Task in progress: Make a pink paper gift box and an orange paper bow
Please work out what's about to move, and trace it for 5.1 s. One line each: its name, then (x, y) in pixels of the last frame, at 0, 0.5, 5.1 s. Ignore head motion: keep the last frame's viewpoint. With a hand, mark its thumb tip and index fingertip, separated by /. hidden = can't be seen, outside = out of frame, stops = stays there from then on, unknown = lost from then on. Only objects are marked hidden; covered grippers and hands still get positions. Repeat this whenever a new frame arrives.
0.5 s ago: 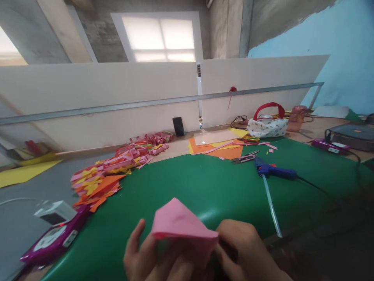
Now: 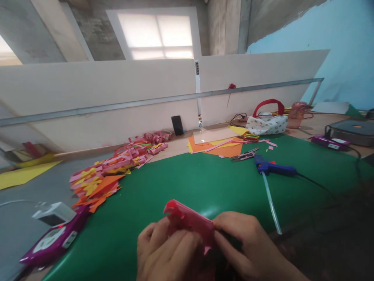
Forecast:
folded pink paper: (188, 222) (194, 214) (192, 204)
right hand: (216, 236)/(207, 246) (216, 234)/(224, 246) (217, 215)/(215, 221)

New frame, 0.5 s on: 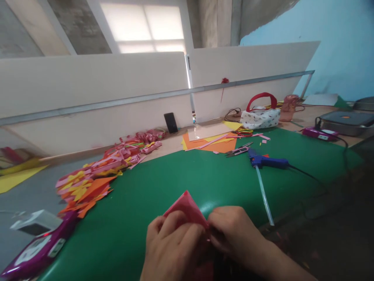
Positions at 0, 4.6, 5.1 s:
folded pink paper: (187, 212) (185, 202) (184, 202)
right hand: (210, 230)/(218, 242) (211, 211)/(209, 218) (211, 212)/(202, 213)

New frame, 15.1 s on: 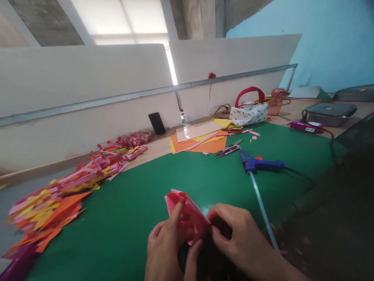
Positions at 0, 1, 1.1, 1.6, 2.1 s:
folded pink paper: (188, 215) (185, 212) (185, 212) (184, 212) (179, 214)
right hand: (217, 227)/(210, 232) (209, 232)/(199, 244) (210, 231)/(200, 243) (209, 231)/(201, 242) (212, 229)/(202, 239)

